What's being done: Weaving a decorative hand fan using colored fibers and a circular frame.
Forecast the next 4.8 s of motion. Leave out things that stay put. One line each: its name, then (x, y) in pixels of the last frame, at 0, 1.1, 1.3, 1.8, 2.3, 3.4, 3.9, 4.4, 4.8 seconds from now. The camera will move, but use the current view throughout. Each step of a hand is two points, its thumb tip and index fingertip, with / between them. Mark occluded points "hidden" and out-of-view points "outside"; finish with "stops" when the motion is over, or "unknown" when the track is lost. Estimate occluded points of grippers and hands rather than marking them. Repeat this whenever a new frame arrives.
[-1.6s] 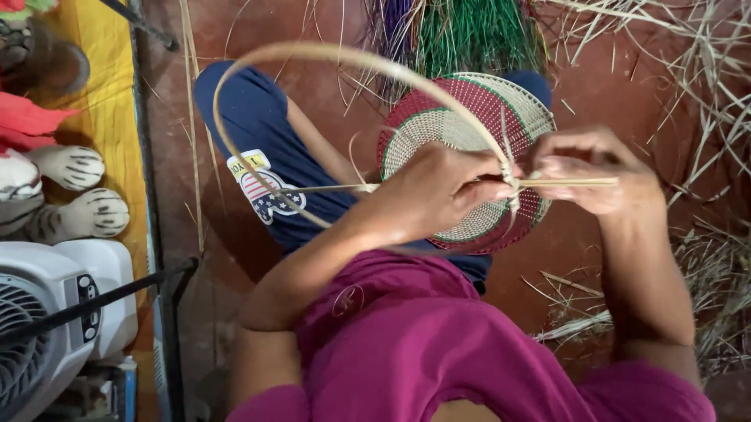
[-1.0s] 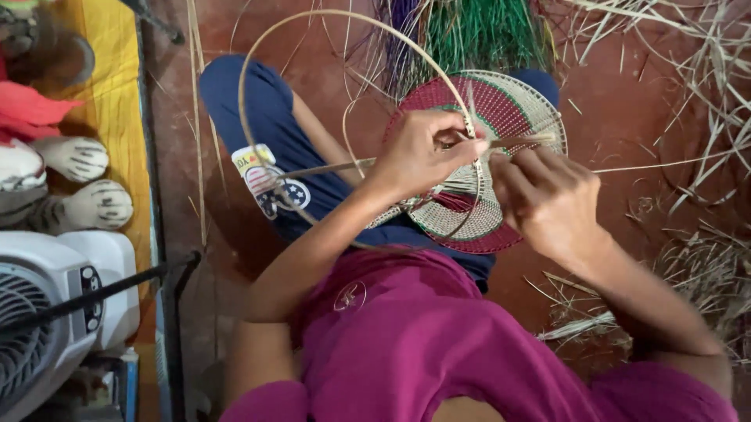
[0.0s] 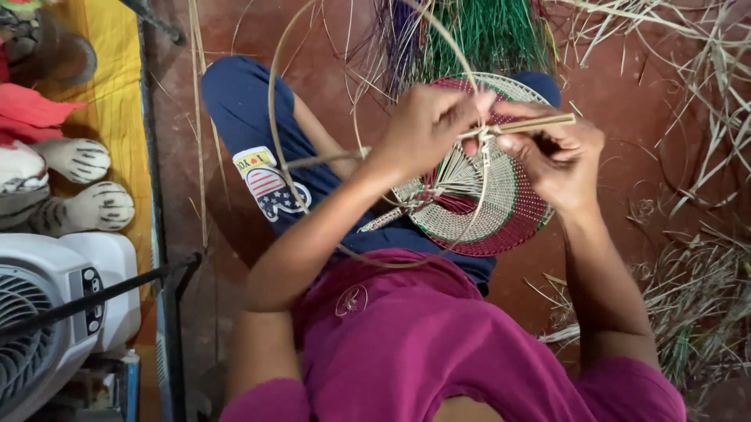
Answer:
bamboo hoop fan frame with handle: (378, 143) (507, 78) (505, 97) (500, 146) (513, 151) (520, 142) (498, 99) (482, 140) (493, 153)
left hand: (485, 108)/(474, 136) (333, 140)/(333, 122) (324, 135)/(303, 98) (348, 196)/(378, 184) (394, 178)/(383, 205) (373, 181)/(375, 159) (366, 174)/(368, 152) (326, 178)/(344, 165) (338, 139)/(345, 162)
right hand: (502, 137)/(509, 118) (691, 27)/(690, 37) (706, 48)/(717, 44) (730, 120)/outside (704, 102)/(707, 79) (679, 45)/(683, 47) (687, 62)/(704, 53) (679, 108)/(682, 93) (675, 91)/(687, 78)

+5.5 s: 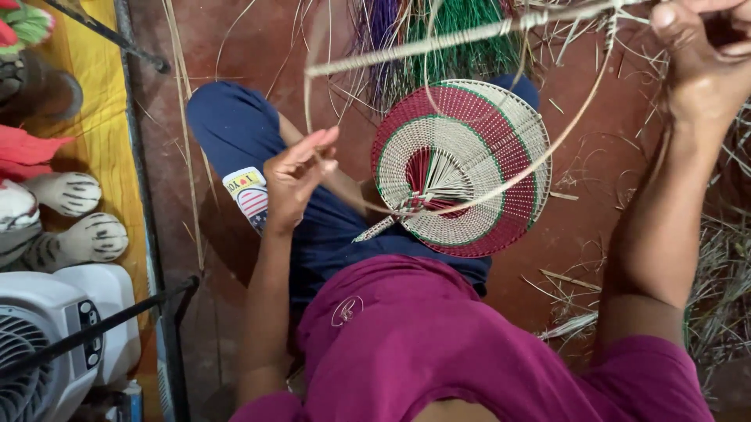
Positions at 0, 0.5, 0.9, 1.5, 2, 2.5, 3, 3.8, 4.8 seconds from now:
bamboo hoop fan frame with handle: (464, 38) (443, 138) (440, 66) (447, 132) (443, 100) (433, 84) (431, 149) (418, 109) (366, 180)
left hand: (329, 165)/(322, 131) (329, 153)/(339, 154) (315, 171)/(323, 150) (297, 126)/(313, 129) (313, 140)/(332, 143) (290, 161)/(280, 130) (304, 129)/(310, 164) (314, 155)/(327, 133) (357, 101)/(364, 59)
right hand: (659, 3)/(693, 6) (649, 40)/(671, 31) (638, 9)/(660, 15) (639, 79)/(671, 69) (682, 26)/(698, 23) (637, 46)/(657, 41) (611, 62)/(644, 60) (608, 26)/(629, 34) (397, 25)/(404, 17)

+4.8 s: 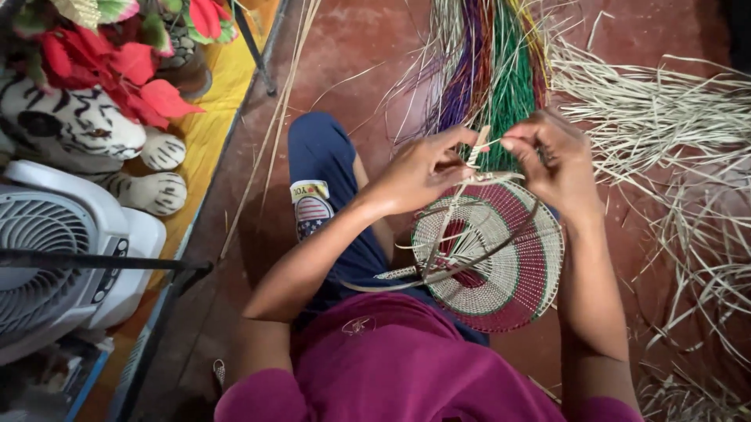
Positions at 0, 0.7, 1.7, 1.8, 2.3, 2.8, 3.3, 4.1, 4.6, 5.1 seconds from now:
left hand: (465, 172)/(482, 149) (467, 162)/(477, 152) (458, 162)/(473, 147) (457, 160)/(473, 150) (459, 168)/(477, 154) (463, 170)/(481, 154) (472, 162)/(483, 153) (481, 177)/(494, 168) (482, 171)/(490, 164) (466, 149)/(477, 147)
right hand: (502, 140)/(509, 136) (525, 143)/(535, 139) (493, 164)/(498, 148) (492, 165)/(495, 157) (480, 172)/(492, 151) (486, 156)/(511, 139) (478, 165)/(483, 164) (560, 111)/(560, 120) (499, 145)/(498, 144) unknown

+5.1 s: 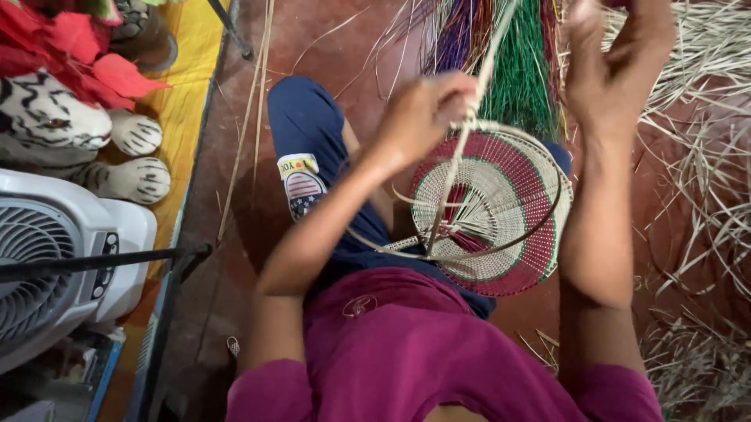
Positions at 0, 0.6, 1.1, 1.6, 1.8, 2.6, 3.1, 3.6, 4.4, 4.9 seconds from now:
bamboo hoop fan frame with handle: (449, 188) (474, 161) (459, 179) (465, 184) (467, 185) (512, 212) (511, 224) (507, 226) (499, 223) (499, 223)
left hand: (463, 100)/(476, 96) (386, 111)/(397, 103) (468, 96)/(457, 72) (482, 103)/(451, 121) (489, 107)/(462, 119) (407, 223)/(413, 223) (412, 258)/(417, 250) (412, 260)/(415, 253) stops

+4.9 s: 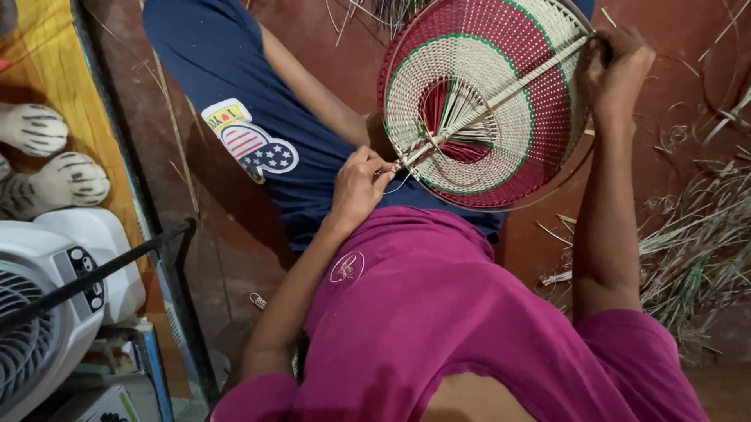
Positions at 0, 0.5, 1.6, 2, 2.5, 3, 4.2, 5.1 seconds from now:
left hand: (388, 175)/(388, 170) (388, 175)/(388, 171) (425, 147)/(424, 142) (413, 131)/(415, 124) (409, 112)/(415, 123) (420, 108)/(416, 108) (383, 185)/(375, 164) (387, 179)/(383, 171)

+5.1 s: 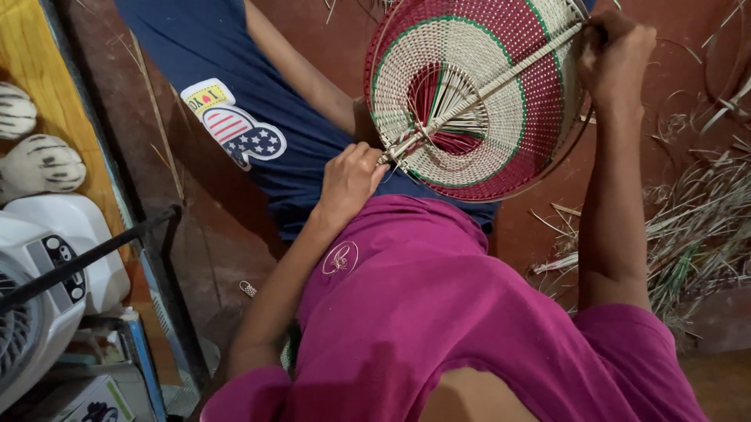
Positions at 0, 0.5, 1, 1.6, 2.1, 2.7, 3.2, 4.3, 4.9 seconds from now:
right hand: (599, 29)/(584, 24) (594, 33)/(583, 23) (600, 34)/(588, 24) (597, 34)/(588, 24) (587, 27)/(585, 22) (612, 23)/(602, 10) (595, 11)/(594, 5) (601, 32)/(592, 14) (610, 37)/(595, 22)

